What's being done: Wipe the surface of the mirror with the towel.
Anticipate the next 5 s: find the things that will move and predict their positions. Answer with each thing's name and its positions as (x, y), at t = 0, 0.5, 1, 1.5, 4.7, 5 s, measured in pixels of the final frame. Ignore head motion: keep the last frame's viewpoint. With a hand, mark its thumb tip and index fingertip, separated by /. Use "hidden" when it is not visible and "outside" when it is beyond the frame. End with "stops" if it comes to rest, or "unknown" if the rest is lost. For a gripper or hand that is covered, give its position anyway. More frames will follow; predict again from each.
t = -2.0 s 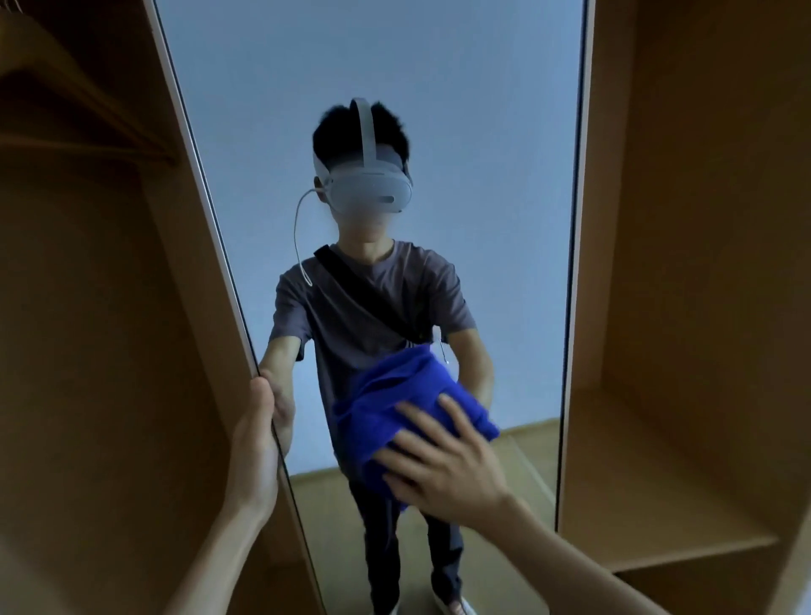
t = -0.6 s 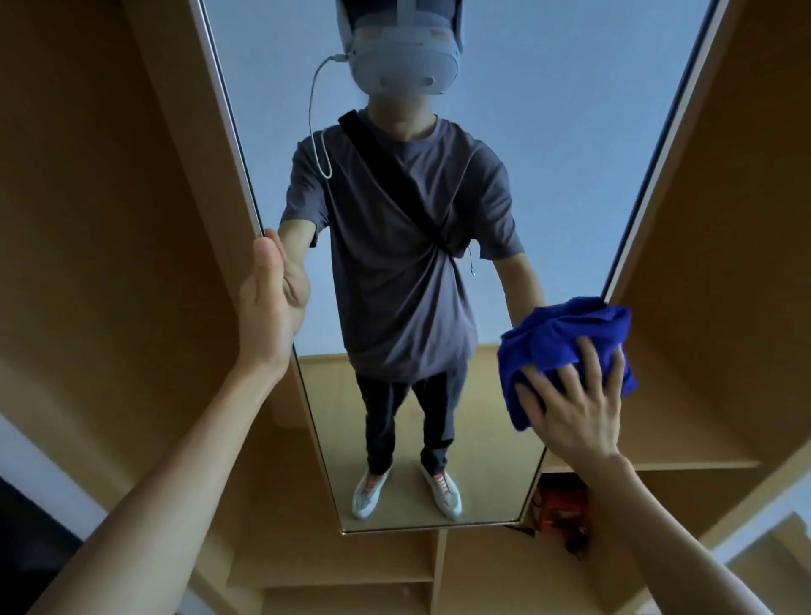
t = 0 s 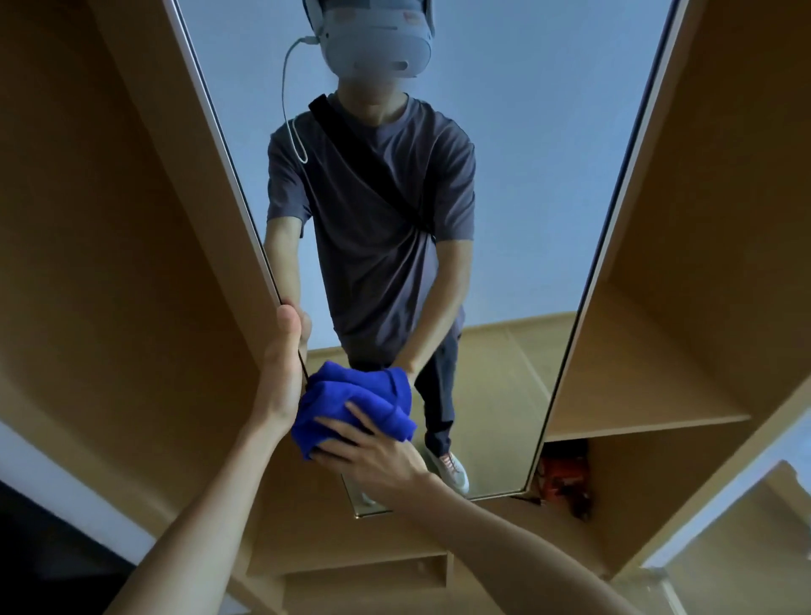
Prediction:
blue towel: (355, 406) (491, 386) (422, 399) (458, 432) (522, 482) (546, 445)
tall framed mirror: (424, 203) (430, 216) (432, 312) (431, 349) (429, 424) (426, 385)
left hand: (289, 304)/(327, 316) (290, 306)/(299, 343) (299, 340)/(308, 361) (288, 335)/(315, 359) (325, 449)/(340, 419) (305, 410)/(299, 368)
right hand: (367, 459)/(334, 447) (493, 419)/(465, 392) (402, 432)/(382, 420) (435, 451)/(426, 445) (521, 480)/(546, 463) (545, 433)/(573, 421)

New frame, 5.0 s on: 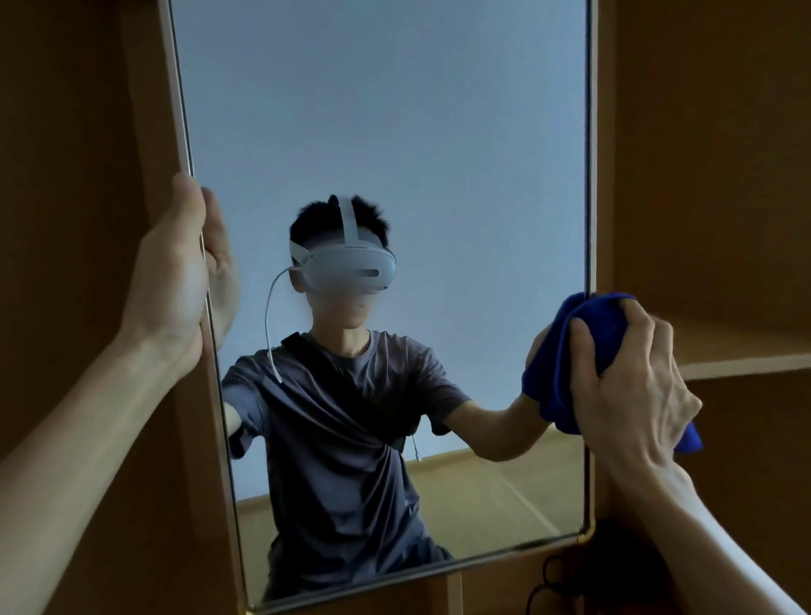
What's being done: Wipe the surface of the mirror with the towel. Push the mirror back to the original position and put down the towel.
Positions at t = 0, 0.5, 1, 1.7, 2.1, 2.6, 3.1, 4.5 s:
blue towel: (593, 361) outside outside outside outside outside outside outside
tall framed mirror: (393, 254) (388, 48) outside outside outside outside outside outside
left hand: (186, 180)/(204, 185) outside outside outside outside outside outside outside
right hand: (585, 325)/(622, 308) outside outside outside outside outside outside outside

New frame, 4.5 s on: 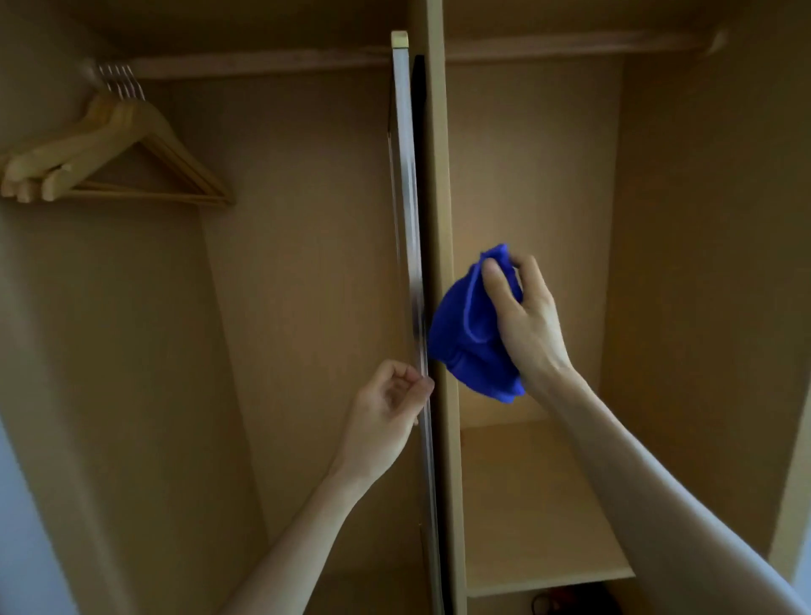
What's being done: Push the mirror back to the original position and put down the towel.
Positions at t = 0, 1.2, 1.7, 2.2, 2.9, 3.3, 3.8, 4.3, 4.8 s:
blue towel: (482, 327) (620, 479) (594, 456) (561, 472) (584, 508) (576, 512) (592, 482) (602, 534) (587, 526)
tall framed mirror: (416, 342) (432, 476) stops
left hand: (431, 384)/(426, 387) (575, 445)/(573, 449) (589, 462)/(573, 448) (508, 457)/(509, 459) (534, 562)/(533, 523) (513, 541)/(520, 522) (520, 443)/(523, 449) (522, 497)/(520, 497) (565, 501)/(545, 478)
right hand: (491, 265)/(485, 265) (649, 473)/(651, 447) (596, 447)/(593, 434) (604, 453)/(601, 446) (652, 546)/(636, 510) (654, 538)/(627, 517) (648, 453)/(639, 457) (640, 482)/(637, 488) (599, 500)/(594, 500)

